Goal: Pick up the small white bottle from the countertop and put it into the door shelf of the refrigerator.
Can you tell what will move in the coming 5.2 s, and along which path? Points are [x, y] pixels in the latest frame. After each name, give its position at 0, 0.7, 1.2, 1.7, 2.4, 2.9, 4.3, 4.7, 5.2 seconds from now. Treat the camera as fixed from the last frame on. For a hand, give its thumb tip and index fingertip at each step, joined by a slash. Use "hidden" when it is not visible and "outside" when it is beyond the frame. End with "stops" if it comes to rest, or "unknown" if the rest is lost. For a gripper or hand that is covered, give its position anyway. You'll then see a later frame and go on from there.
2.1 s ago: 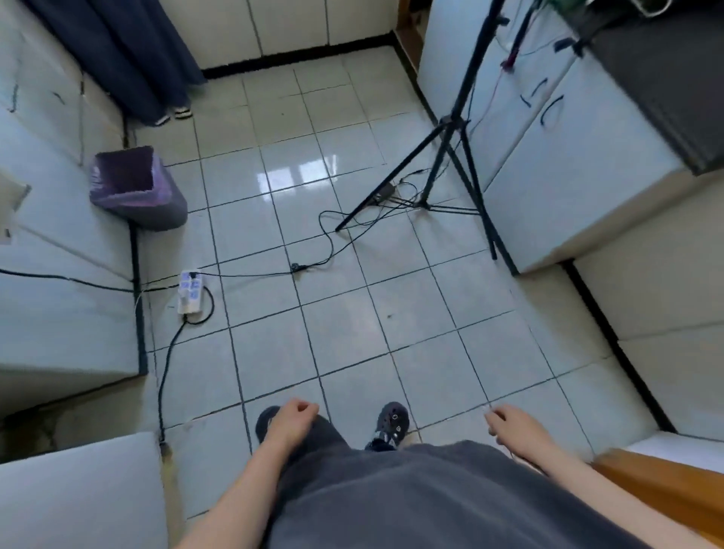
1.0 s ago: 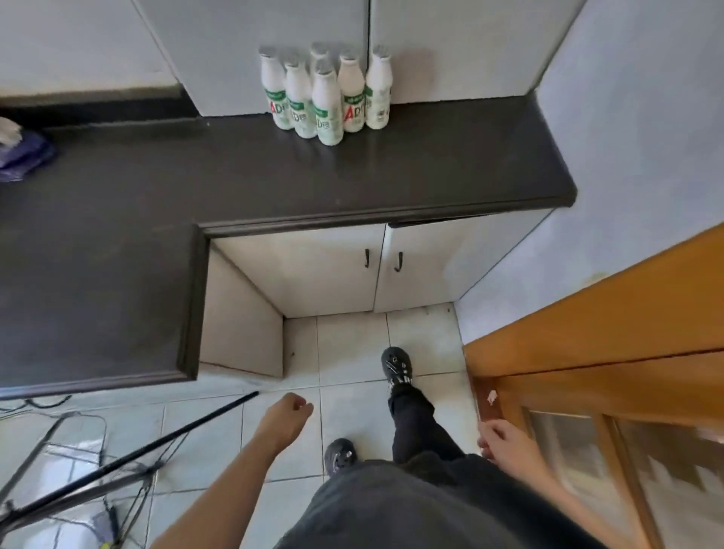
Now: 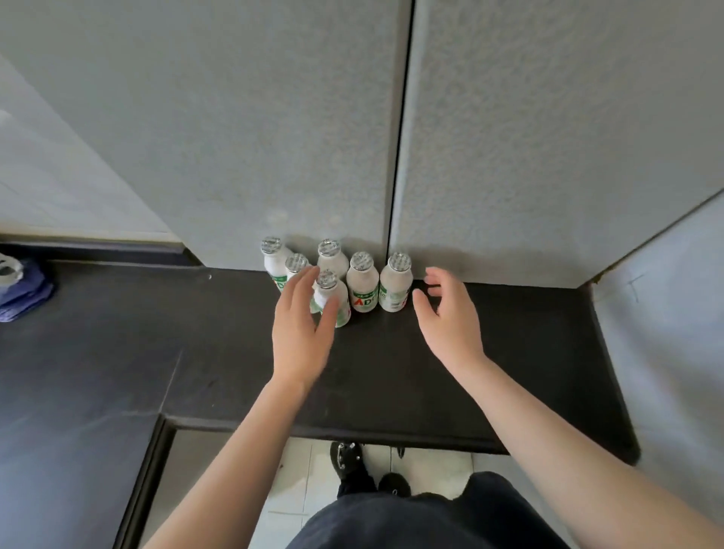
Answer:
small white foil-capped bottle: [331, 298] [325, 320] [271, 467] outside hidden hidden hidden hidden hidden
small white foil-capped bottle: [395, 284] [397, 296] [344, 416] outside hidden hidden hidden hidden hidden
left hand: [331, 297]/[318, 271] [315, 305]/[308, 280] [232, 462]/[213, 442] outside unknown
right hand: [417, 289]/[426, 265] [398, 280]/[408, 270] [329, 398]/[330, 376] outside unknown

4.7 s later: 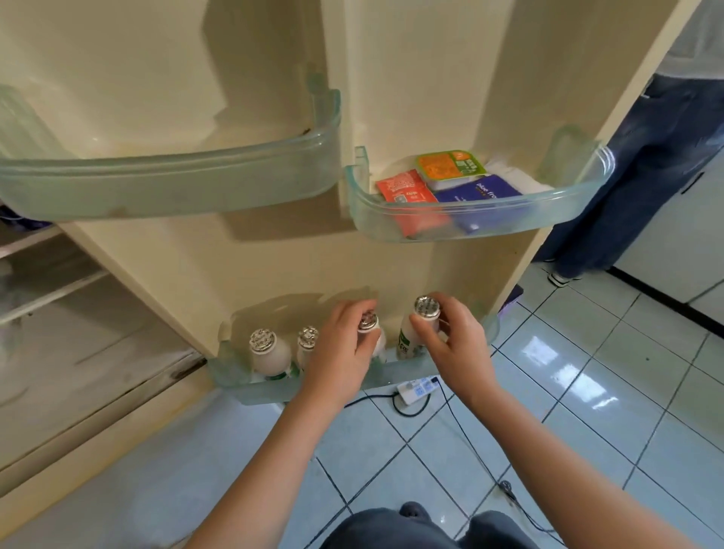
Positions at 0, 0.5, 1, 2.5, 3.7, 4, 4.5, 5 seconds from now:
left hand: [371, 326]/[375, 298] [385, 343]/[379, 305] [439, 439]/[445, 420] outside unknown
right hand: [411, 315]/[419, 300] [409, 338]/[422, 312] [526, 481]/[530, 460] unknown

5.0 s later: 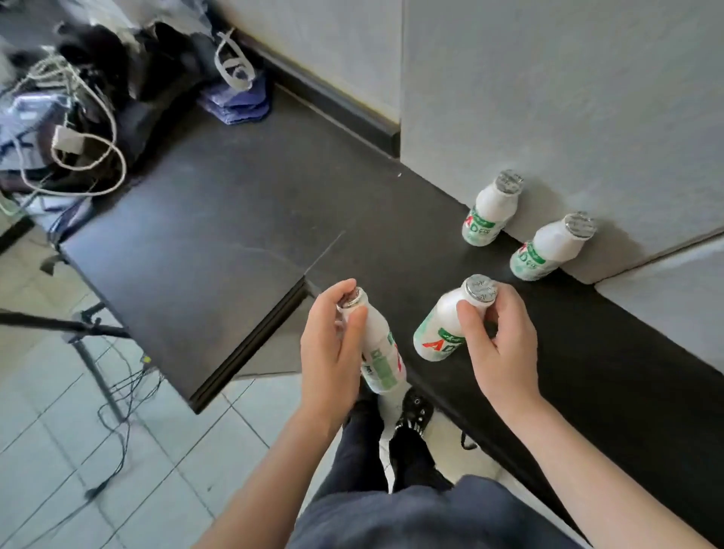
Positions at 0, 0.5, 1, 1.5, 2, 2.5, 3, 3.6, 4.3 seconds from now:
small white foil-capped bottle: [372, 343] [183, 492] outside outside outside hidden hidden outside hidden
small white foil-capped bottle: [451, 320] [216, 426] outside outside outside hidden hidden outside hidden
left hand: [360, 309]/[360, 286] [113, 486]/[105, 471] outside outside unknown
right hand: [462, 302]/[466, 291] [187, 420]/[201, 405] outside outside outside unknown

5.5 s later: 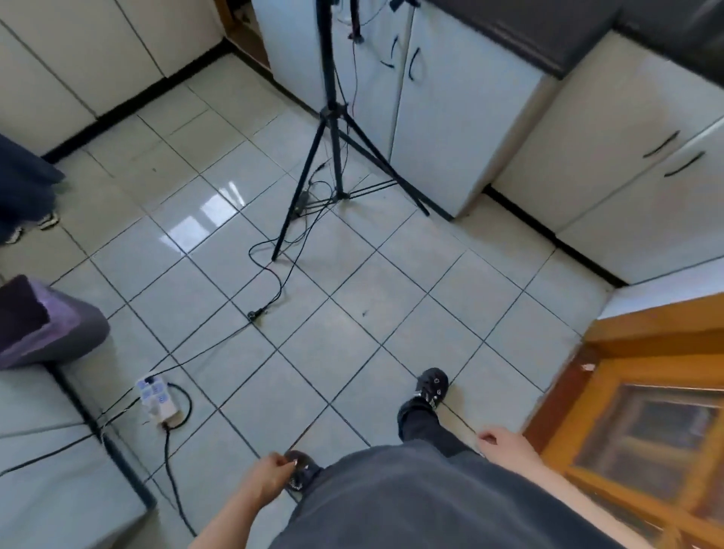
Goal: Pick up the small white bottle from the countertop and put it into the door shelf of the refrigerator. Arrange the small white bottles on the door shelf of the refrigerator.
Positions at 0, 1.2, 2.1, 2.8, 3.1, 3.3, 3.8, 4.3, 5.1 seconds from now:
small white foil-capped bottle: hidden outside outside outside outside outside [666, 26] [567, 153] [401, 498]
small white foil-capped bottle: hidden outside outside outside outside outside outside [578, 93] [350, 409]
left hand: [292, 469]/[284, 479] [588, 123]/[578, 130] outside outside outside outside outside [553, 136]/[553, 119] [378, 527]/outside
right hand: [476, 439]/[474, 437] [684, 207]/[675, 211] outside outside outside outside outside [572, 47]/[563, 64] [303, 420]/[305, 425]

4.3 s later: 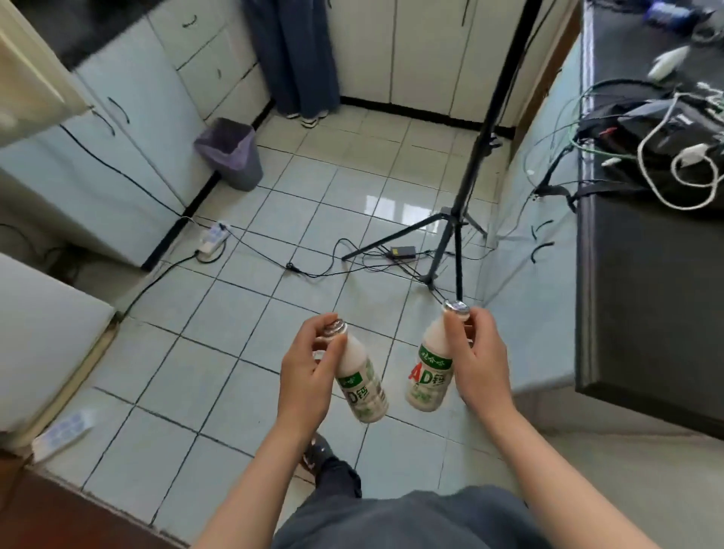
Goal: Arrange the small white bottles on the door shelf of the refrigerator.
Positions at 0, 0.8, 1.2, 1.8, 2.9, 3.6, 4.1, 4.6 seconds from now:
small white foil-capped bottle: [356, 374] [18, 333] outside outside outside outside stops
small white foil-capped bottle: [437, 359] [70, 271] outside outside outside outside outside outside
left hand: [340, 337]/[342, 320] outside outside outside outside outside outside outside
right hand: [448, 310]/[447, 321] [46, 240]/[41, 241] outside outside outside outside outside outside

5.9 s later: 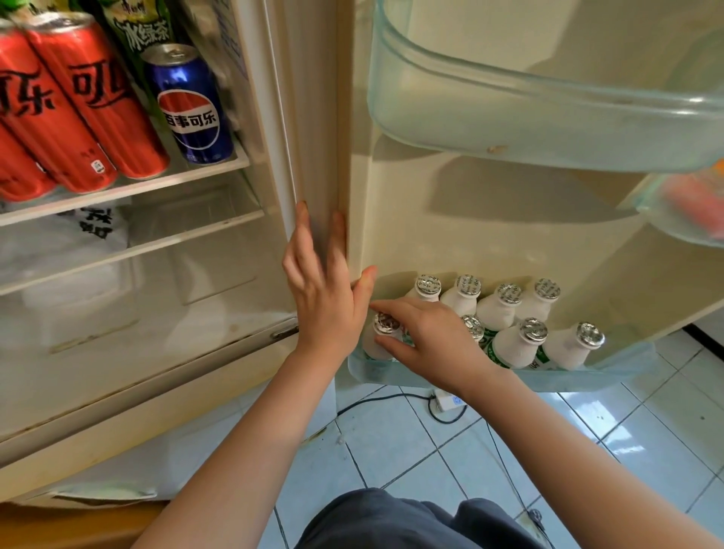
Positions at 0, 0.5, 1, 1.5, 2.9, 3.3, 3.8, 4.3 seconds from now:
small white foil-capped bottle: [423, 291] [423, 291] [419, 310] [400, 300] [391, 294] stops
small white foil-capped bottle: [472, 329] [472, 329] [472, 329] [472, 329] [472, 329] [455, 342] [424, 339] [425, 339]
right hand: [375, 333]/[370, 299] [376, 333]/[372, 296] [425, 293]/[420, 259] [398, 289]/[394, 264] [462, 301]/[459, 291] [444, 319]/[455, 306] [409, 325]/[424, 314] [418, 313]/[424, 304]

